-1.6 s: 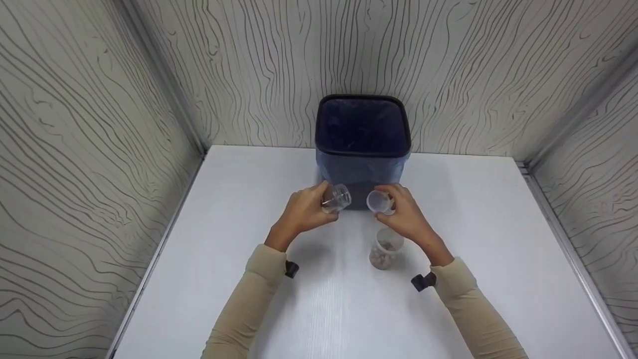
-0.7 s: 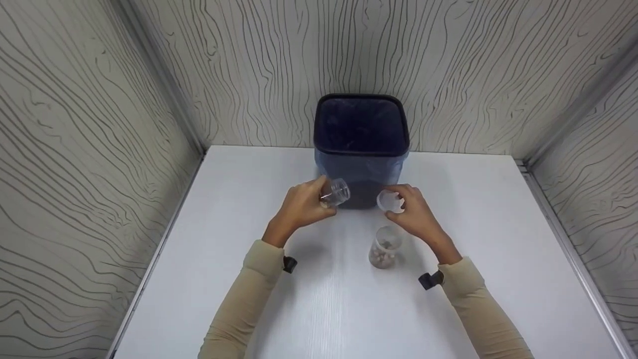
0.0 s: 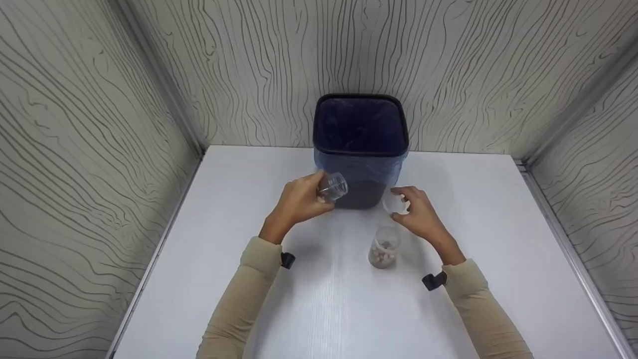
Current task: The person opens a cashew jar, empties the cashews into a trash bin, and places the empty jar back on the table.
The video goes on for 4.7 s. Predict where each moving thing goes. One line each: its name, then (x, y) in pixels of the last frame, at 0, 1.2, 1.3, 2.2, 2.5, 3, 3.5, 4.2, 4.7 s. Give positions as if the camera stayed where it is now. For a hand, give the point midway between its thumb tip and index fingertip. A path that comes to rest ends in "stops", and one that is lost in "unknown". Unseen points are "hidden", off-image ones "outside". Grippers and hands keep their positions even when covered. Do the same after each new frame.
clear plastic cashew jar: (331, 187) (329, 182) (329, 181) (328, 174) (327, 171) (327, 167) (325, 162) (323, 155) (322, 150)
translucent round jar lid: (395, 202) (401, 210) (401, 211) (405, 218) (405, 220) (405, 224) (405, 227) stops
left hand: (336, 202) (333, 197) (333, 196) (332, 190) (331, 188) (331, 183) (331, 178) (329, 172) (327, 168)
right hand: (399, 211) (409, 218) (409, 219) (412, 225) (411, 227) (410, 230) (411, 233) (411, 236) (412, 239)

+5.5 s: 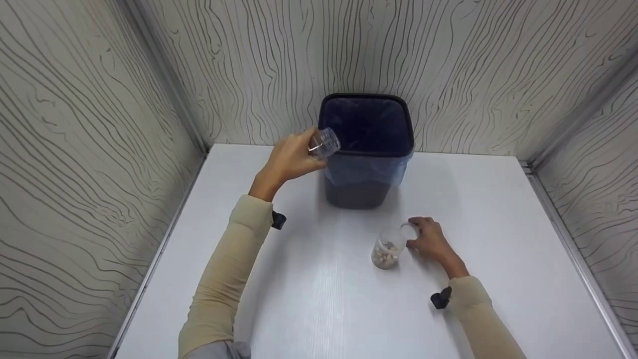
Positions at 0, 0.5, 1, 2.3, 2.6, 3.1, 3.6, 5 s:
clear plastic cashew jar: (322, 145) (321, 141) (320, 139) (317, 135) (318, 132) (318, 130) (320, 125) (331, 122)
left hand: (329, 160) (328, 158) (328, 156) (324, 151) (323, 150) (327, 148) (327, 143) (334, 139)
right hand: (416, 241) (417, 234) (423, 213) (424, 146) (420, 137) (415, 126) (407, 123) unknown

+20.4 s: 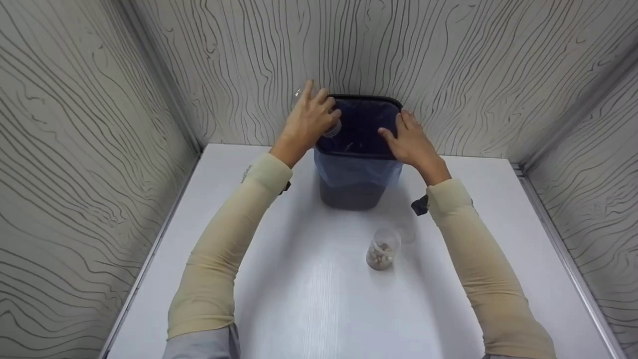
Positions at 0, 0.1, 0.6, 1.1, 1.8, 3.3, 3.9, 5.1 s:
clear plastic cashew jar: (333, 128) (333, 128) (333, 125) (330, 121) (329, 117) (317, 115) (312, 118) (306, 120)
left hand: (332, 130) (332, 131) (331, 126) (331, 123) (328, 120) (321, 123) (319, 125) (317, 129)

